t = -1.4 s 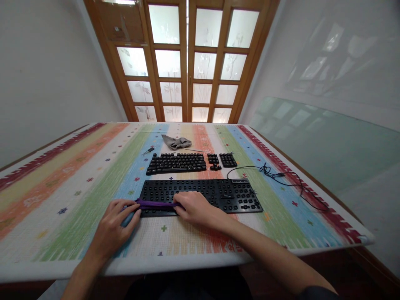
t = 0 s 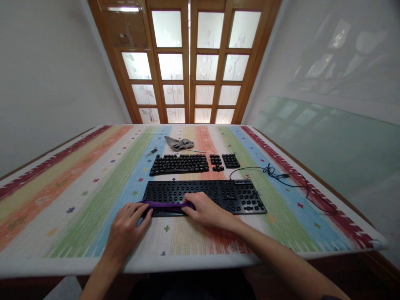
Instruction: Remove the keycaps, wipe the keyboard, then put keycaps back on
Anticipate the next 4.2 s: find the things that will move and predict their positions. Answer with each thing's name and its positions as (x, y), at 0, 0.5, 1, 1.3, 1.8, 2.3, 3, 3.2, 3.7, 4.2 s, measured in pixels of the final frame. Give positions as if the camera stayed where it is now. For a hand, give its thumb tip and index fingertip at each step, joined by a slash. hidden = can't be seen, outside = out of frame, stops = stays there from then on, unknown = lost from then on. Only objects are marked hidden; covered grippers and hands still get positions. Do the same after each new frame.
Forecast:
purple cleaning cloth: (166, 205) (170, 205) (177, 204) (179, 204) (185, 204) (187, 204) (203, 204) (209, 204) (220, 203) (230, 203)
left hand: (151, 212)/(150, 207) (152, 213)/(154, 211) (152, 213)/(158, 209) (153, 214)/(162, 209) (154, 214)/(169, 209) (155, 214)/(170, 209) (175, 215)/(185, 210) (184, 214)/(190, 211) (200, 215)/(200, 213) (211, 215)/(210, 215)
right hand: (185, 209)/(185, 212) (189, 208)/(189, 211) (195, 208)/(195, 210) (197, 208)/(197, 210) (203, 206)/(203, 208) (205, 207)/(205, 209) (219, 207)/(219, 208) (224, 207)/(224, 210) (235, 207)/(235, 209) (245, 204)/(244, 207)

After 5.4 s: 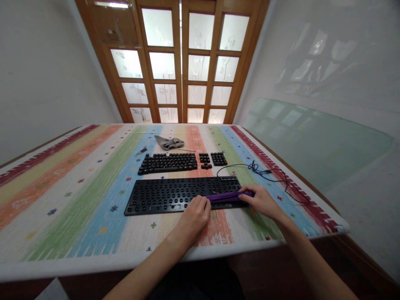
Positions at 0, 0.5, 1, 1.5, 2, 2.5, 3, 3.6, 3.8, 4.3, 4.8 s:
purple cleaning cloth: (227, 197) (235, 194) (245, 193) (247, 195) (232, 197) (239, 197) (245, 198) (153, 189) (110, 217) (121, 221) (144, 211)
left hand: (203, 212)/(209, 207) (218, 211)/(220, 209) (229, 214)/(231, 209) (230, 209)/(235, 209) (215, 201)/(221, 197) (179, 203)/(183, 196) (130, 207)/(130, 196) (119, 206)/(125, 200) (117, 214)/(125, 205) (122, 209)/(129, 200) (130, 212)/(133, 204)
right hand: (240, 195)/(239, 197) (248, 189)/(249, 190) (253, 186)/(262, 192) (251, 191)/(249, 190) (231, 197)/(235, 196) (238, 197)/(244, 198) (242, 197)/(247, 197) (163, 192)/(161, 189) (120, 212)/(118, 210) (127, 221)/(132, 221) (154, 217)/(155, 219)

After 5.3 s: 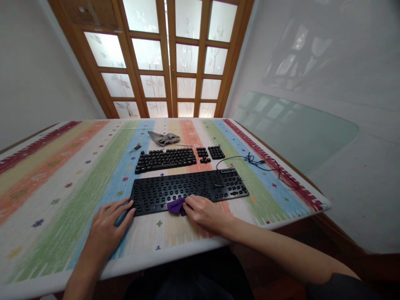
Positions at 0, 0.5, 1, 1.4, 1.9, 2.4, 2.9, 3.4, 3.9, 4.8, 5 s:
purple cleaning cloth: (177, 206) (204, 203) (237, 197) (246, 193) (249, 180) (201, 146) (187, 136) (190, 138) stops
left hand: (134, 214)/(133, 205) (134, 214)/(133, 204) (133, 213)/(133, 203) (133, 214)/(133, 203) (133, 213)/(135, 205) (132, 213)/(135, 206) (131, 211)/(135, 205) (132, 212)/(133, 202) (167, 203)/(165, 184) (177, 203)/(180, 180) (173, 212)/(178, 179)
right hand: (187, 210)/(187, 211) (215, 204)/(213, 208) (247, 198)/(246, 202) (253, 195)/(253, 199) (252, 172)/(247, 173) (204, 138)/(200, 137) (191, 136)/(187, 136) (210, 158)/(207, 155) (217, 191)/(212, 175) (216, 194)/(210, 176) (218, 203)/(209, 175)

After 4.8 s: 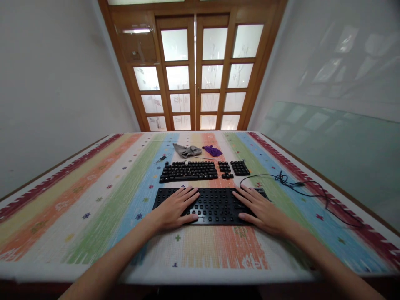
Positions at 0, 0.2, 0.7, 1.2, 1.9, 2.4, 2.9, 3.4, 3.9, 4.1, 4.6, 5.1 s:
black keycap: (167, 163) (167, 163) (167, 163) (167, 163) (168, 161) (165, 156) (163, 179) (163, 189) stops
left hand: (197, 218)/(201, 194) (192, 227)/(198, 193) (190, 230)/(197, 191) (187, 190)/(190, 175) (170, 160)/(167, 162) (164, 157)/(161, 155) (164, 182)/(164, 182) (162, 190)/(164, 191) (161, 191)/(162, 189) (161, 190)/(163, 188) (162, 191)/(162, 189) (162, 187)/(162, 192)
right hand: (240, 216)/(232, 193) (242, 227)/(232, 192) (240, 229)/(230, 191) unknown

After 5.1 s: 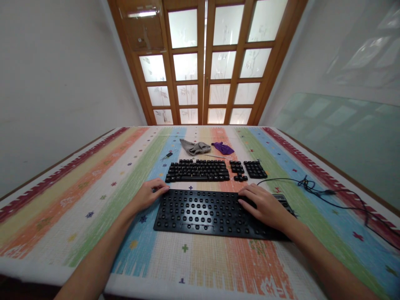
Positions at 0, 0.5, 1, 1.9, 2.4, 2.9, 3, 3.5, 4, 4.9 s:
right hand: (241, 200)/(239, 201) (241, 200)/(239, 201) (241, 200)/(239, 201) (240, 200)/(239, 201) (241, 199)/(239, 201) (240, 197)/(240, 200) (240, 197)/(240, 200) (236, 194)/(240, 199) (207, 183)/(214, 190) (181, 160)/(182, 161)

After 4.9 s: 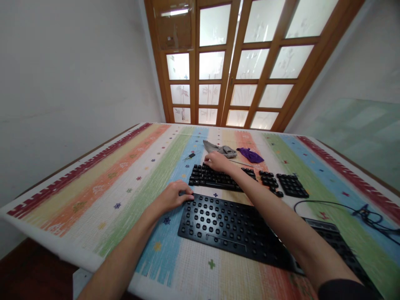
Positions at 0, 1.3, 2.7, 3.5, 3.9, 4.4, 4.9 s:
black keycap: (205, 163) (202, 160) (204, 196) stops
left hand: (192, 197)/(191, 198) (193, 197)/(192, 198) (200, 200)/(202, 195) stops
right hand: (205, 162)/(205, 164) (204, 163)/(200, 162) (205, 196)/(200, 184) (203, 200)/(203, 199) stops

